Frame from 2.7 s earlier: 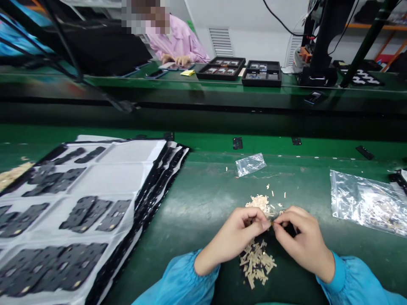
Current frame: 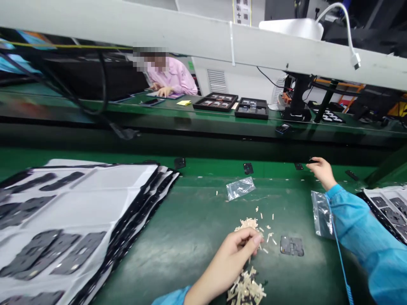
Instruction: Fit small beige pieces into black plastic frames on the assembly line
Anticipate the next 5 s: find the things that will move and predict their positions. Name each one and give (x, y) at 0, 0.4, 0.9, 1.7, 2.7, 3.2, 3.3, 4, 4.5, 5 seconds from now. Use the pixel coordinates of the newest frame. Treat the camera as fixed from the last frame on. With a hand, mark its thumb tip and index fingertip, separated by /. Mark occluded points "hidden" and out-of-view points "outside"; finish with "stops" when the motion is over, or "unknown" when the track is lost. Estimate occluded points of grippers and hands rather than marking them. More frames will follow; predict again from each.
small beige-backed black piece: (311, 159) hidden hidden (298, 170) hidden hidden hidden (253, 204) (257, 198) (258, 194)
black plastic frame: (299, 166) (301, 165) (302, 165) (286, 219) stops
black plastic frame: (248, 169) (248, 169) (248, 169) (248, 169) (250, 180) (247, 193) (247, 196) (239, 231) (244, 216) (244, 221)
left hand: (263, 235)/(257, 253) (263, 234)/(257, 251) (263, 232)/(259, 249) (283, 245)/(283, 220) (254, 221)/(252, 219) (268, 239)/(266, 224) unknown
right hand: (306, 161)/(311, 159) (302, 163)/(305, 162) (304, 163)/(307, 161) (293, 185)/(298, 172) (266, 176)/(269, 166) unknown

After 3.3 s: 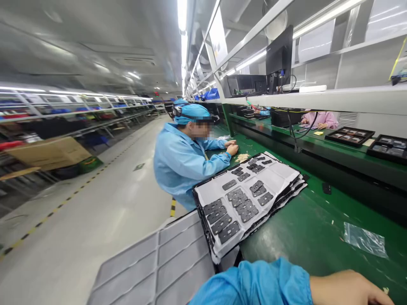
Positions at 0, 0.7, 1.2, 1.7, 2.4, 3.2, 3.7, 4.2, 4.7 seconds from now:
small beige-backed black piece: hidden (394, 268) (405, 267) outside outside outside outside outside outside

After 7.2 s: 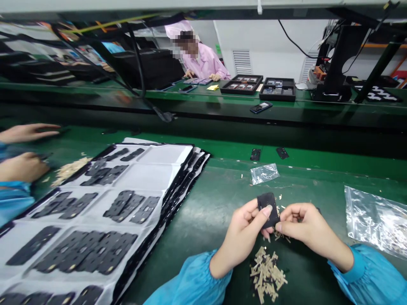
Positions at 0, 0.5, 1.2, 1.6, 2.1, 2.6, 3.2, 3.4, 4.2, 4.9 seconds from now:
black plastic frame: (268, 210) (269, 211) (276, 217) (272, 212) (271, 212) (271, 213) (317, 164) (349, 161) stops
black plastic frame: (282, 152) (282, 152) (282, 152) (282, 152) (282, 152) (282, 152) (282, 152) (282, 152) (304, 172) (285, 207)
left hand: (273, 207)/(276, 208) (275, 207)/(276, 206) (279, 210)/(283, 207) (277, 206)/(277, 205) (276, 204)/(276, 195) (277, 206)/(277, 199) (274, 203)/(266, 188) (276, 204)/(273, 193) (279, 206)/(280, 203) (277, 203)/(275, 216)
right hand: (276, 227)/(280, 228) (275, 223)/(279, 230) (276, 226)/(281, 234) (275, 219)/(276, 227) (275, 217)/(277, 224) (275, 222)/(275, 221) (310, 173)/(312, 187) (319, 169)/(321, 181) (306, 168)/(309, 170) (290, 207)/(296, 203)

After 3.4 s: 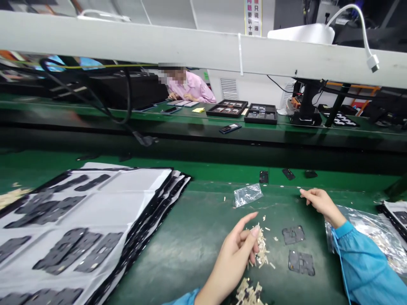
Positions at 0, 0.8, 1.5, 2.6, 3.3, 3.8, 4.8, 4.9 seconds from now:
black plastic frame: (288, 174) (287, 190) (269, 226) (278, 184) (280, 217) stops
small beige-backed black piece: hidden hidden hidden hidden (265, 293) (264, 264) (270, 252) (270, 250)
left hand: (259, 226)/(257, 215) (263, 228)/(265, 225) (260, 225)/(259, 239) (252, 219)/(258, 221) (256, 226)/(262, 228) (267, 254)/(270, 257) (270, 278)/(270, 269) (269, 256)/(270, 261)
right hand: (300, 187)/(303, 198) (289, 186)/(293, 188) (274, 228)/(280, 223) (281, 186)/(286, 187) (267, 295)/(269, 292) (267, 263)/(272, 268) (271, 250)/(276, 255) (271, 248)/(276, 254)

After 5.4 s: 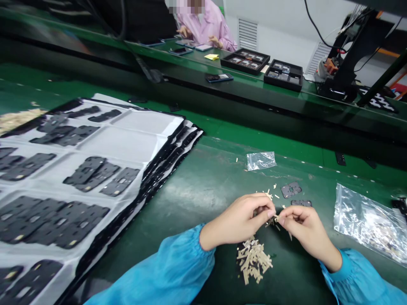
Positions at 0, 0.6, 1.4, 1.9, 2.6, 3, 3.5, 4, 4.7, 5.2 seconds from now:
left hand: (274, 211)/(273, 219) (276, 214)/(281, 220) (268, 220)/(278, 224) (269, 222)/(276, 228) (268, 215)/(274, 221) (270, 216)/(276, 221) (271, 221)/(275, 225) (269, 217)/(274, 223) (282, 222)/(272, 229) (280, 220)/(273, 223)

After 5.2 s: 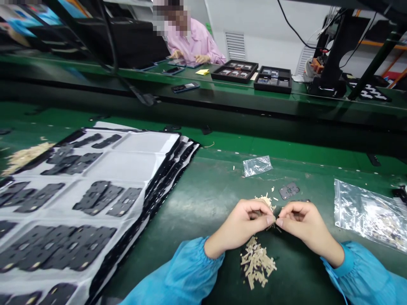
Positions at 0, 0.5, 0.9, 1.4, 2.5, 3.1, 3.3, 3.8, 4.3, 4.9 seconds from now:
black plastic frame: (289, 191) (289, 191) (289, 191) (289, 191) (289, 191) (289, 191) (290, 190) (285, 191) (268, 204) (263, 204)
small beige-backed black piece: (275, 222) (276, 222) (276, 219) (276, 219) (278, 211) (307, 170) (300, 175) (294, 177) (283, 183) (279, 212)
left hand: (278, 221)/(272, 225) (275, 221)/(271, 226) (276, 218)/(271, 223) (276, 218)/(271, 224) (276, 218)/(277, 218) (272, 210)/(275, 219) (271, 208)/(273, 216) (268, 206)/(275, 203) (270, 201)/(269, 205) (267, 200)/(267, 192)
right hand: (274, 221)/(277, 223) (273, 223)/(278, 225) (275, 220)/(277, 224) (275, 221)/(278, 225) (281, 211)/(279, 216) (300, 185)/(305, 175) (290, 193)/(301, 176) (289, 193)/(294, 181) (280, 206)/(284, 186) (280, 214)/(280, 216)

